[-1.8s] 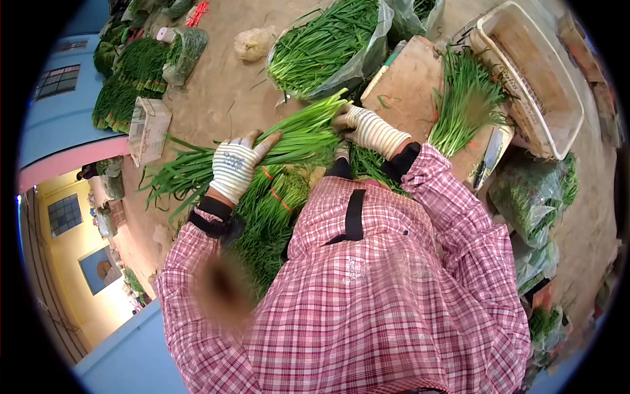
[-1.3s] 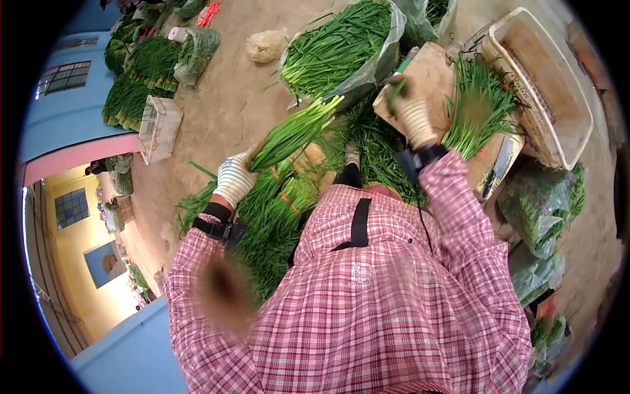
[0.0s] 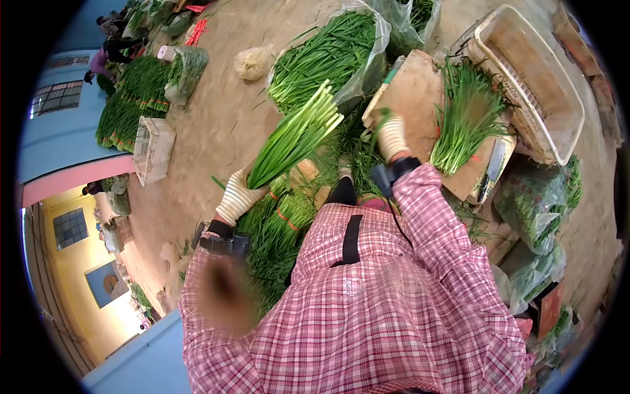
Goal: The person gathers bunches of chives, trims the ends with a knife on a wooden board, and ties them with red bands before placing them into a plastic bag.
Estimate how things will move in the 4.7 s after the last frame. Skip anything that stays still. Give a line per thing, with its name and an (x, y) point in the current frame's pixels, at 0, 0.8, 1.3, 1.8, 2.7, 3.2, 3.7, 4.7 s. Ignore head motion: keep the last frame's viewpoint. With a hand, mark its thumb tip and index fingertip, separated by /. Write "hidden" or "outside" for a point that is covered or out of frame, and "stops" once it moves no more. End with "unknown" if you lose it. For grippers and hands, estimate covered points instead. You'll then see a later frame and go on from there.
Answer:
bunch of long chives: (274, 161) (284, 150) (286, 150) (282, 155) (253, 170) (271, 145) (271, 152) (385, 117)
left hand: (270, 186)/(268, 161) (279, 182)/(293, 176) (278, 186)/(293, 180) (275, 187)/(290, 179) (255, 191)/(253, 175) (265, 166)/(263, 140) (267, 179)/(268, 163) (335, 116)/(379, 136)
right hand: (365, 111)/(366, 117) (351, 105)/(348, 107) (355, 114)/(351, 121) (347, 118)/(348, 113) (391, 79)/(384, 79) (317, 115)/(328, 116) (334, 128)/(336, 116) (364, 205)/(342, 189)

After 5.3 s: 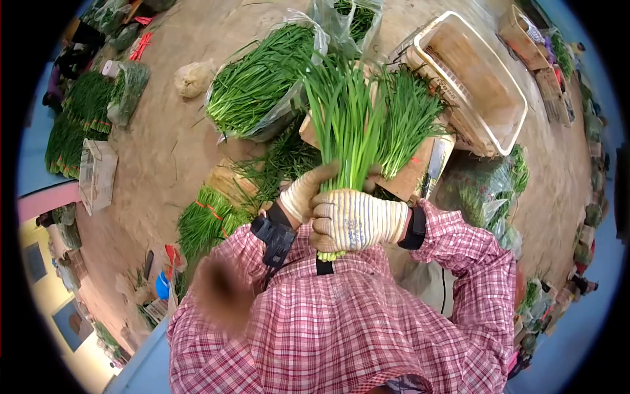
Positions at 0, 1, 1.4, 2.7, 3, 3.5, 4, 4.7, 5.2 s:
bunch of long chives: (346, 133) (313, 61) (394, 89) hidden hidden hidden hidden hidden hidden
left hand: (341, 154)/(368, 161) (369, 120)/(374, 109) (410, 131)/(390, 112) (403, 155)/(415, 149) (399, 139)/(408, 131) (394, 156)/(390, 135) (383, 153)/(381, 139) (368, 138)/(368, 133) (372, 134)/(372, 134)
right hand: (326, 233)/(314, 227) (369, 145)/(379, 122) (383, 158)/(389, 156) (364, 184)/(361, 179) (375, 187)/(372, 185) (399, 181)/(396, 182) (306, 209)/(309, 208) (417, 162)/(416, 161) (415, 162)/(415, 160)

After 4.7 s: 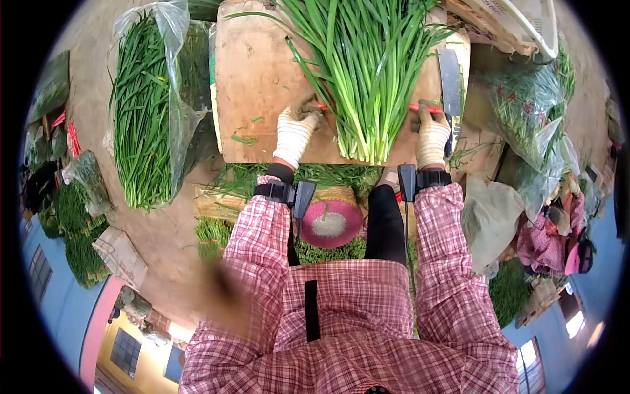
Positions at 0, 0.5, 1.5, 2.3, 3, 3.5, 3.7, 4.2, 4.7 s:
large bundle of chives: (366, 64) (366, 64) (302, 71) (297, 68) (308, 76) stops
red tie band: (418, 107) (414, 109) hidden hidden (403, 72) stops
left hand: (318, 104)/(316, 93) (317, 100)/(320, 97) (382, 136)/(384, 129) (380, 108)/(381, 103) (325, 157)/(328, 156) (372, 149)/(374, 142) (374, 137)/(375, 137) (384, 137)/(376, 142) (391, 128)/(391, 120)
right hand: (421, 103)/(419, 99) (418, 107)/(417, 99) (382, 71)/(382, 67) (391, 87)/(392, 85) (409, 110)/(422, 90) (391, 132)/(411, 92) (399, 133)/(407, 108) (404, 130)/(408, 118) (404, 130)/(413, 121)

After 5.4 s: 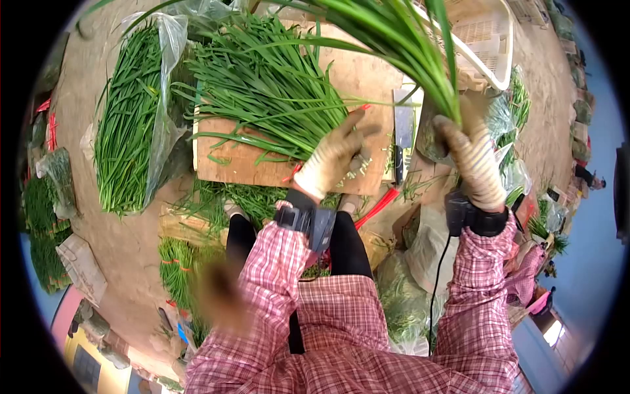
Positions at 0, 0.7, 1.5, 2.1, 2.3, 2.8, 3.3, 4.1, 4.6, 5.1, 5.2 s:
small handful of chives: (408, 39) (438, 46) (354, 64) stops
red tie band: (362, 107) (362, 107) (362, 107) (362, 107) (362, 107) (362, 107) hidden hidden hidden (344, 110) (343, 112)
left hand: (364, 134)/(369, 115) (348, 146)/(347, 154) (314, 176)/(316, 177) (316, 182)/(318, 178) (311, 190)/(313, 185) (345, 164)/(353, 130) (338, 156)/(343, 118) (302, 172)/(302, 164) (329, 148)/(330, 142) (331, 141)/(333, 134) (332, 139)/(333, 133)
right hand: (441, 114)/(441, 98) (441, 79)/(438, 69) (389, 123)/(393, 119) (446, 117)/(441, 116) (387, 144)/(386, 144) (361, 165)/(363, 163) (351, 116)/(351, 113) (354, 119)/(354, 114) (342, 117)/(340, 112) (345, 120)/(350, 117) (345, 121)/(348, 118)

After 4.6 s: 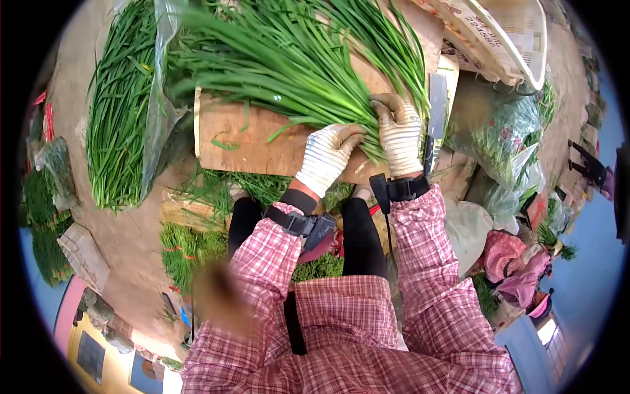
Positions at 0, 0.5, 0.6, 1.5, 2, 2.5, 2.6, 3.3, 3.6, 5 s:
large bundle of chives: (290, 71) (286, 63) (288, 62) (305, 86) (305, 86) (310, 74) (300, 67) (297, 52) (304, 48) (316, 45)
red tie band: hidden (380, 93) (379, 95) (328, 150) (394, 75) (402, 72) (394, 73) (399, 76) (401, 76) (411, 76)
left hand: (361, 138)/(363, 130) (362, 128)/(364, 121) (365, 126)/(366, 120) (322, 159)/(318, 152) (338, 149)/(341, 138) (364, 128)/(365, 123) (367, 120)/(366, 116) (369, 108)/(368, 108) (377, 94)/(374, 96) (384, 86)/(384, 84)
right hand: (378, 101)/(376, 95) (380, 105)/(385, 101) (380, 107)/(384, 102) (394, 85)/(393, 81) (389, 73)/(388, 66) (394, 70)/(389, 69) (391, 75)/(386, 72) (390, 78)/(388, 69) (396, 77)/(393, 71) (410, 85)/(409, 76)

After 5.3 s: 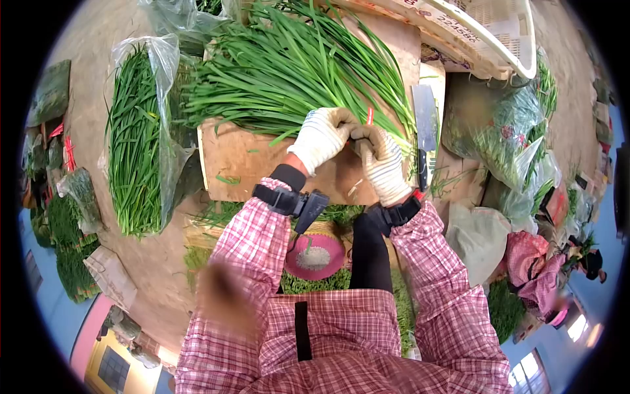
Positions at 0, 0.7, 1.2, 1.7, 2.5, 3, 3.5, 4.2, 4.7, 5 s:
large bundle of chives: (285, 84) (295, 87) (311, 106) (304, 117) (304, 117) (303, 88) (302, 82) (303, 82) (304, 85) (298, 92)
red tie band: (370, 115) (367, 131) (370, 132) (380, 112) (381, 117) (382, 111) (381, 112) (385, 111) (390, 107) (395, 104)
left hand: (351, 122)/(353, 122) (359, 130)/(356, 128) (332, 100)/(338, 93) (316, 173)/(310, 165) (316, 176)/(317, 169) (372, 120)/(369, 117) (372, 119)/(371, 115) (370, 120)/(366, 117) (365, 114)/(364, 113) (365, 138)/(354, 105)
right hand: (358, 141)/(355, 131) (336, 159)/(332, 148) (336, 158)/(335, 150) (396, 116)/(394, 104) (390, 109)/(391, 107) (383, 106)/(389, 105) (378, 120)/(387, 114) (387, 108)/(388, 103) (385, 115)/(387, 104) (429, 122)/(382, 106)

